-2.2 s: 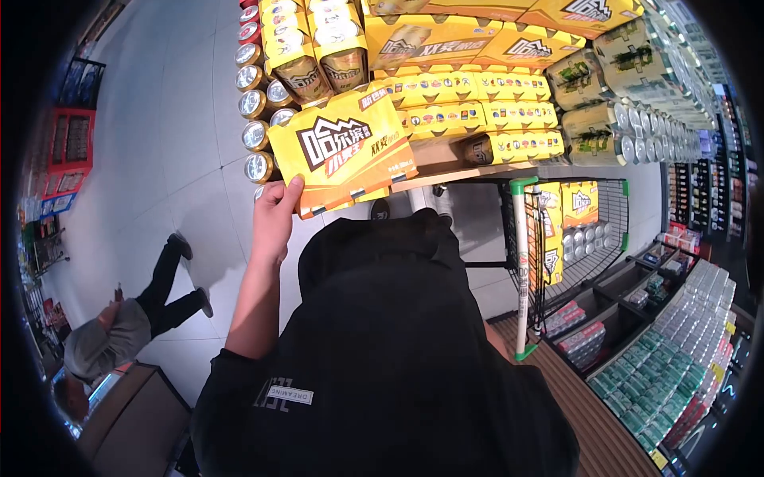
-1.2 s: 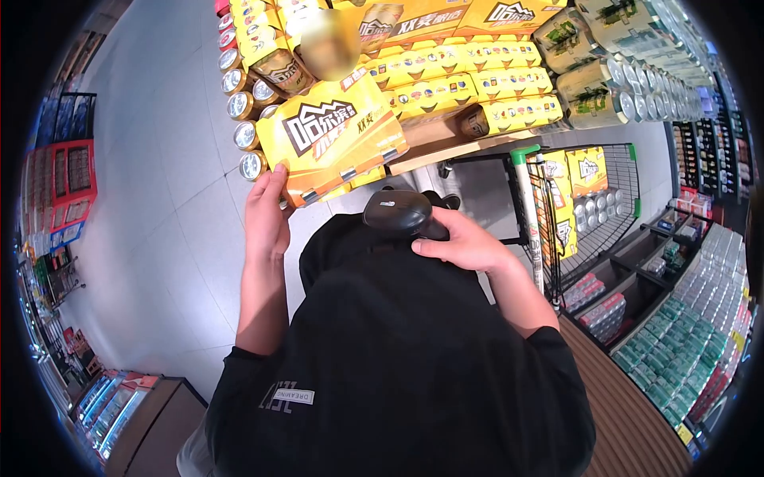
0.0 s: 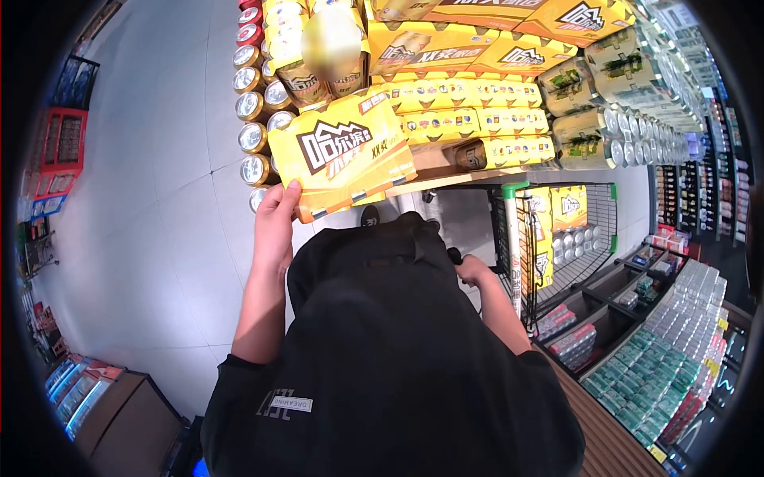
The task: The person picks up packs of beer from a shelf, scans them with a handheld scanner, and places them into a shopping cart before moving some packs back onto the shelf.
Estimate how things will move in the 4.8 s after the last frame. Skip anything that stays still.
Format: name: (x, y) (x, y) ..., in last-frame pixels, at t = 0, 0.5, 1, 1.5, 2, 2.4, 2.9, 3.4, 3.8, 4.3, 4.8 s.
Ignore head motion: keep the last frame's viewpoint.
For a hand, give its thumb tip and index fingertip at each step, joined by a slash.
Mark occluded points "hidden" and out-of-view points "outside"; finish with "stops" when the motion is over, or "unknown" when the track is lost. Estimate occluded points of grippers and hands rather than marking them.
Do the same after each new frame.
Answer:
yellow beer six-pack: (341, 151) (332, 155) (318, 156) (444, 204) (561, 267) (564, 259) (549, 250) (549, 251) (546, 251) (552, 263) (552, 263)
black handheld barcode scanner: (455, 256) hidden hidden hidden hidden hidden (489, 335) (489, 335) (489, 335) (489, 335) hidden
left hand: (291, 184)/(302, 193) (293, 176)/(293, 195) (291, 173)/(301, 176) (475, 205)/(469, 193) (581, 260)/(579, 259) (574, 262)/(570, 258) (563, 260)/(556, 262) (561, 266)/(559, 266) (563, 265)/(560, 265) (570, 250)/(571, 246) (525, 273)/(530, 259)
right hand: (453, 267)/(461, 274) (390, 150)/(402, 142) (380, 168)/(397, 153) (540, 249)/(527, 231) (607, 289)/(606, 289) (601, 266)/(601, 261) (585, 255)/(584, 243) (583, 256)/(580, 243) (581, 252)/(577, 246) (578, 295)/(580, 294) (508, 301)/(512, 307)

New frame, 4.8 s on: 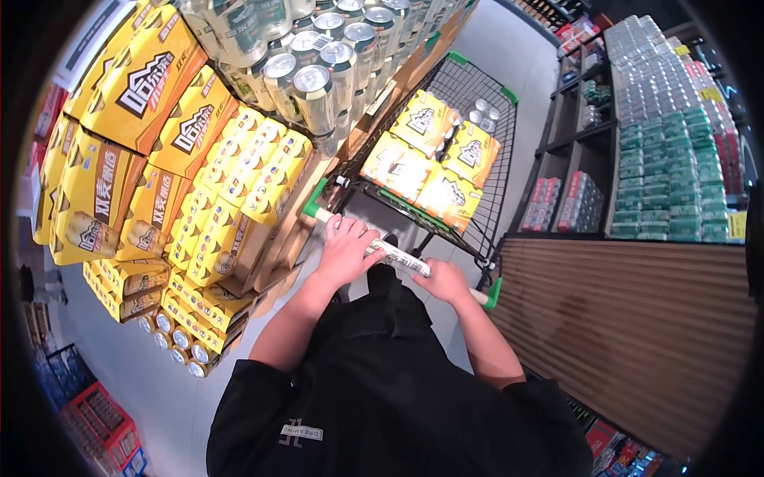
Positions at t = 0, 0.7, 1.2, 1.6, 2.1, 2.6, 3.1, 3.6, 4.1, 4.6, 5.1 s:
wire shopping cart with green corners: (430, 167) (431, 196) (442, 214) (454, 230) (452, 237) (463, 250) (477, 245) (480, 233) (462, 219) (412, 206) (412, 206)
left hand: (383, 254)/(376, 238) (388, 292)/(376, 279) (390, 291)/(382, 281) (371, 269)/(342, 252) (396, 309)/(378, 301) (387, 301)/(374, 293) (383, 261)/(372, 245) (375, 245)/(363, 233) (353, 226)/(338, 208) (304, 222)/(295, 210) (280, 203)/(252, 182)
right hand: (413, 277)/(428, 274) (427, 302)/(440, 301) (426, 314)/(436, 309) (448, 322)/(451, 312) (465, 302)/(466, 291) (460, 311)/(464, 301) (456, 308)/(457, 289) (467, 285)/(477, 275) (444, 290)/(461, 268) (418, 318)/(431, 314) (421, 293)/(425, 276)

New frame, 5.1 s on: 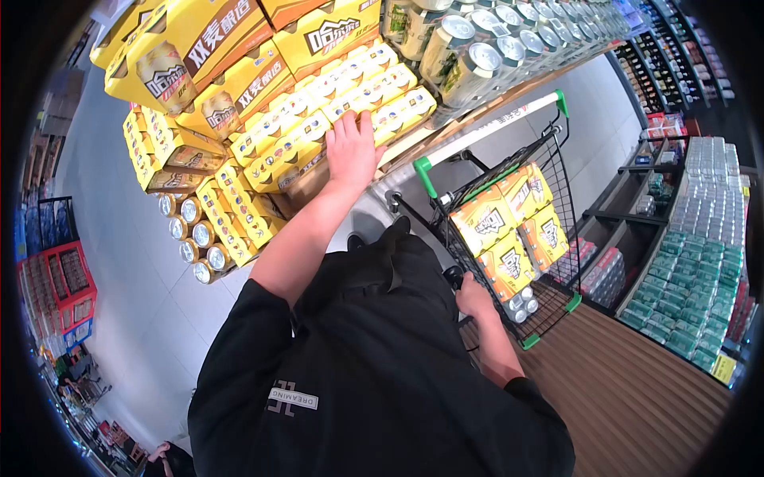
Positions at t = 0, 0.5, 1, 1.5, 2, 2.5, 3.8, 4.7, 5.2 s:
yellow beer six-pack: (399, 117) (398, 126) (378, 135) (334, 145) (288, 160) (289, 155) (281, 146) stops
black handheld barcode scanner: (455, 278) hidden hidden hidden hidden hidden (425, 220) (340, 177) (391, 209)
left hand: (383, 149)/(367, 114) (385, 150)/(370, 119) (362, 162)/(343, 132) (309, 178)/(274, 152) (211, 182)/(234, 176) (250, 183)/(251, 182) (231, 169)/(249, 161) (231, 170)/(250, 162) (230, 171)/(246, 168)
right hand: (458, 292)/(467, 278) (469, 289)/(472, 274) (416, 143)/(424, 110) (364, 134)/(363, 90) (298, 122)/(308, 120) (304, 114)/(316, 118) (428, 240)/(428, 236) (329, 218)/(335, 215) (387, 223)/(399, 210)

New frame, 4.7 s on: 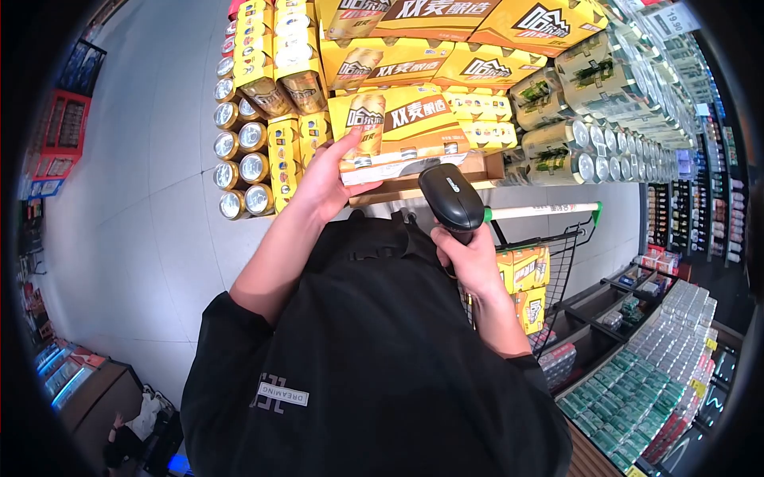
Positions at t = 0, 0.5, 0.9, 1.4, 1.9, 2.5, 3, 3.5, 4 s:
yellow beer six-pack: (399, 132) (396, 133) (389, 133) (397, 135) (506, 248) (537, 311) (523, 292) (514, 285) (510, 282)
black handheld barcode scanner: (452, 200) (439, 236) hidden hidden hidden hidden (488, 355) stops
left hand: (356, 130)/(367, 133) (354, 131)/(356, 134) (354, 136)/(342, 139) (368, 155)/(344, 140) (441, 249)/(435, 190) (520, 294)/(511, 295) (502, 287)/(496, 289) (493, 279)/(486, 279) (492, 276)/(487, 277)
right hand: (432, 230)/(438, 230) (433, 248)/(443, 240) (433, 214)/(436, 219) (439, 140)/(437, 147) (519, 270)/(513, 246) (537, 320)/(532, 315) (529, 291)/(524, 281) (519, 283)/(514, 270) (511, 279)/(514, 267)

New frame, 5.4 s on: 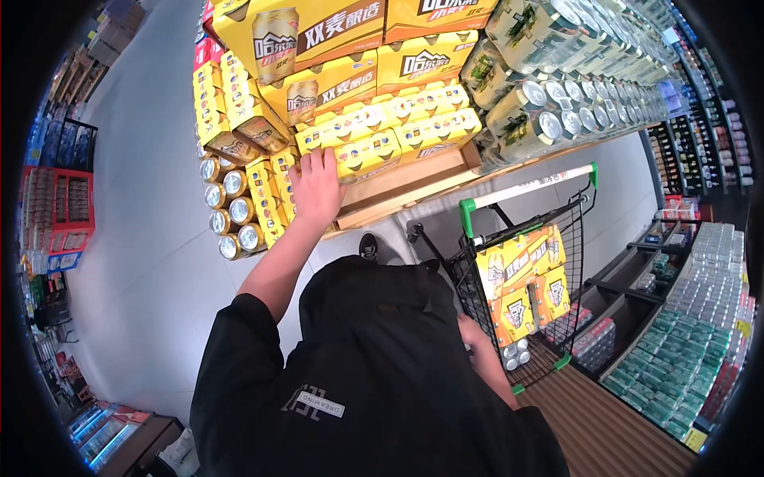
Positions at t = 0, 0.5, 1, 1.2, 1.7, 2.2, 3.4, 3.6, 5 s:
yellow beer six-pack: (355, 159) (353, 177) (354, 178) (354, 176) (277, 201) (269, 198) stops
black handheld barcode scanner: hidden hidden hidden hidden hidden hidden (442, 261) (432, 237) (429, 252)
left hand: (341, 189)/(329, 150) (339, 199)/(334, 165) (331, 200)/(331, 165) (328, 202)/(323, 158) (233, 182)/(227, 189) (227, 182)/(231, 190) (233, 216)/(241, 212) stops
right hand: (448, 313)/(444, 315) (397, 168)/(384, 139) (396, 183)/(375, 149) (401, 184)/(377, 141) (290, 159)/(314, 143) (276, 154)/(302, 155) (425, 272)/(431, 274) (416, 269)/(417, 245) (419, 263)/(427, 250)

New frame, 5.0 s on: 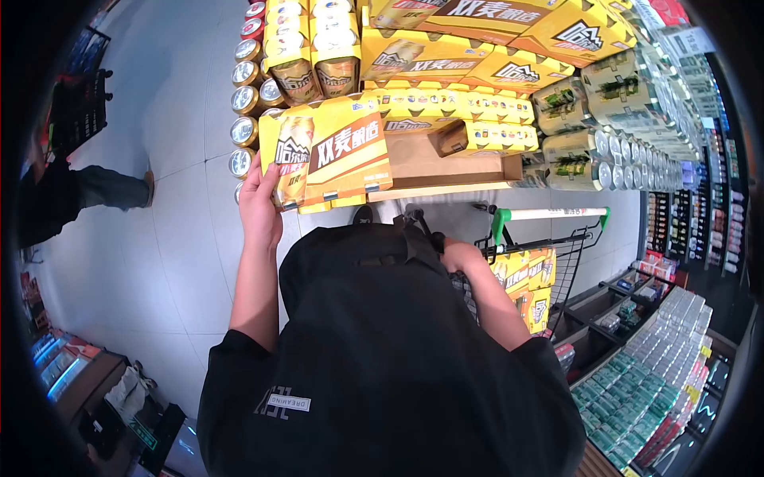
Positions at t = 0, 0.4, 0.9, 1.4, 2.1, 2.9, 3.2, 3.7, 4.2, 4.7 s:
yellow beer six-pack: (326, 150) (325, 148) (369, 178) (539, 299) (558, 289) (549, 271) (547, 270) (552, 275) stops
black handheld barcode scanner: (438, 243) hidden hidden hidden (441, 357) stops
left hand: (273, 167)/(284, 162) (268, 163)/(274, 160) (285, 183)/(281, 161) (525, 278)/(534, 252) (548, 273)/(545, 269) (534, 263)/(525, 262) (534, 261)/(527, 261) (534, 264)/(532, 261) (543, 273)/(536, 266) (487, 293)/(493, 281)
right hand: (441, 256)/(448, 244) (355, 155)/(377, 136) (394, 195)/(419, 158) (533, 324)/(548, 315) (574, 293)/(573, 283) (565, 274)/(562, 263) (558, 270)/(559, 263) (550, 307)/(558, 307) (519, 327)/(523, 333) (508, 333)/(511, 334)

